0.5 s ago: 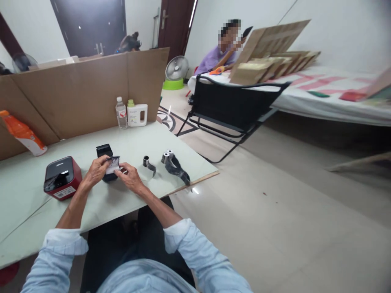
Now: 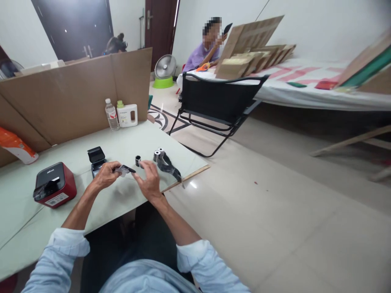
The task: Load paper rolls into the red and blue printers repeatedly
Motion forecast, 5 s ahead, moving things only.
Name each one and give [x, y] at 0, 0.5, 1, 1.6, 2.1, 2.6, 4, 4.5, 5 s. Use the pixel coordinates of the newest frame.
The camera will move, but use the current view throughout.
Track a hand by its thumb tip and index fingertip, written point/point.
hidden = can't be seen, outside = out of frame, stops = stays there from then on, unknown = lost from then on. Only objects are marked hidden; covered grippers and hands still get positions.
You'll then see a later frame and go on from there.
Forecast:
dark blue portable printer: [98, 164] [98, 164] [98, 164] [98, 164] [98, 164] [98, 164] [96, 174] stops
small white paper roll: [122, 169] [140, 168] [140, 166] [135, 170] stops
thin dark paper roll: [138, 161] [138, 161] [136, 156] [123, 153] [99, 162] [100, 165] [99, 174] hidden hidden
left hand: [119, 173]/[123, 173] [134, 168]/[141, 168] [134, 158]/[139, 156] [123, 157]/[126, 157] [96, 167]/[100, 165] [98, 170]/[101, 170] [91, 168]/[93, 157] [101, 186]/[97, 168] [104, 186]/[98, 169]
right hand: [134, 171]/[136, 162] [147, 166]/[144, 167] [147, 162]/[143, 163] [127, 152]/[122, 150] [106, 160]/[101, 162] [108, 163]/[102, 163] [107, 179]/[100, 176] [103, 183]/[101, 170] [104, 184]/[104, 166]

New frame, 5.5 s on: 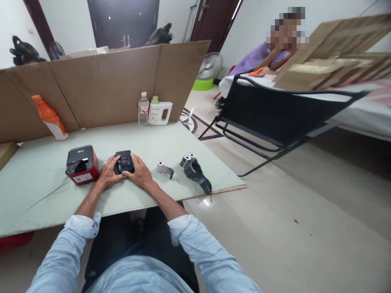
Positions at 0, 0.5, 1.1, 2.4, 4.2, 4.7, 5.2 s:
left hand: [126, 174]/[120, 156] [125, 175]/[121, 150] [113, 165]/[108, 148] [122, 177]/[118, 150] [125, 176]/[121, 152] stops

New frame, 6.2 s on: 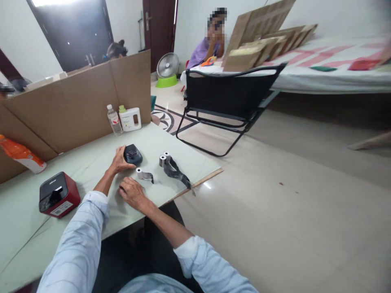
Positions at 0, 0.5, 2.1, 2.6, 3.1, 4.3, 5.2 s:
red and black printer: [59, 195] [59, 195] [96, 186] stops
left hand: [136, 167]/[127, 145] [117, 172]/[119, 162] [103, 199]/[88, 184] [98, 203]/[90, 186] [99, 202]/[92, 190] [97, 199]/[92, 194] [94, 198]/[93, 185]
right hand: [121, 188]/[120, 190] [121, 189]/[120, 190] [106, 196]/[105, 178] [109, 199]/[110, 176] stops

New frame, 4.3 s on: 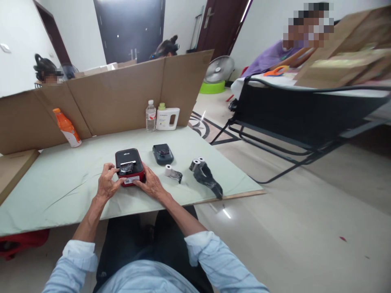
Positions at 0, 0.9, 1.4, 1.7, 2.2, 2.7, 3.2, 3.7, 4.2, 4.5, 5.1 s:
paper roll with long black tail: hidden [129, 167] [127, 164] [127, 157] [127, 146] [194, 137] [211, 159] [211, 156] [197, 155] stops
paper roll with dark gray tail: [200, 164] [200, 164] [200, 164] [200, 164] [200, 164] [200, 164] hidden hidden hidden hidden [190, 152]
left hand: [124, 177]/[120, 171] [122, 175]/[124, 164] [125, 162]/[127, 163] [126, 157]/[128, 155] [130, 155]/[128, 152] [194, 140]/[198, 139] [208, 156]/[214, 159] [198, 158]/[217, 155] [190, 154]/[200, 155] [188, 157]/[202, 156] [182, 157]/[191, 150]
right hand: [133, 181]/[139, 161] [132, 180]/[138, 161] [136, 170]/[141, 153] [129, 156]/[128, 159] [134, 137]/[135, 144] [237, 154]/[235, 156] [235, 181]/[230, 182] [232, 181]/[224, 178] [225, 181]/[218, 179] [222, 181]/[215, 181] [218, 182]/[218, 174]

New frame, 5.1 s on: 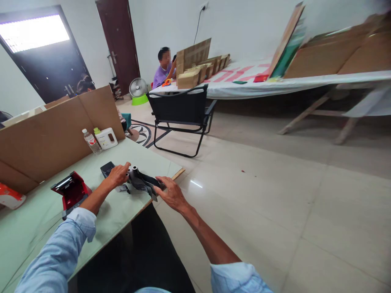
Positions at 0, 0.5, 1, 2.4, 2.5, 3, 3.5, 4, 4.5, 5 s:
red and black printer: [74, 195] [74, 195] [74, 195] [74, 195] [74, 195] [74, 195] [79, 213] [73, 213] [79, 212] [79, 208]
paper roll with dark gray tail: [129, 169] [124, 172] [102, 182] [81, 206] [81, 205] [81, 211] [81, 214] hidden hidden hidden
left hand: [125, 176]/[130, 168] [121, 175]/[128, 168] [104, 184]/[110, 182] [78, 207]/[83, 202] [78, 207]/[83, 202] [67, 209]/[73, 202] [66, 199]/[63, 188] [77, 228]/[73, 209] [81, 227]/[74, 210] [82, 226]/[77, 209]
right hand: [155, 186]/[153, 180] [157, 180]/[157, 172] [120, 203]/[125, 201] [86, 203]/[80, 205] [86, 203]/[80, 205] [87, 207]/[78, 209] [93, 218]/[79, 218] [90, 222]/[81, 221] [99, 213]/[88, 197] [99, 212]/[90, 198]

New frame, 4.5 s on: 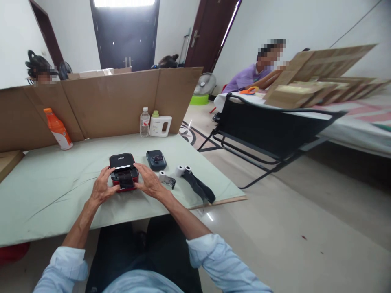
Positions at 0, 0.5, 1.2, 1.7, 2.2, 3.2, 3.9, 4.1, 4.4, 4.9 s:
dark blue portable printer: [156, 160] [156, 160] [156, 160] [156, 160] [156, 160] [156, 160] [158, 155] [159, 155] [159, 154] [140, 158]
red and black printer: [124, 173] [125, 170] [125, 171] [124, 172] [88, 175] stops
left hand: [116, 185]/[115, 168] [117, 185]/[117, 169] [121, 186]/[112, 165] [127, 187]/[113, 164] unknown
right hand: [134, 183]/[131, 164] [135, 182]/[132, 166] [128, 187]/[133, 168] [128, 187]/[133, 168] [95, 190]/[99, 169] [141, 184]/[140, 181] [144, 185]/[143, 180] [143, 185]/[143, 179] [142, 184]/[143, 177] [142, 183]/[144, 175]

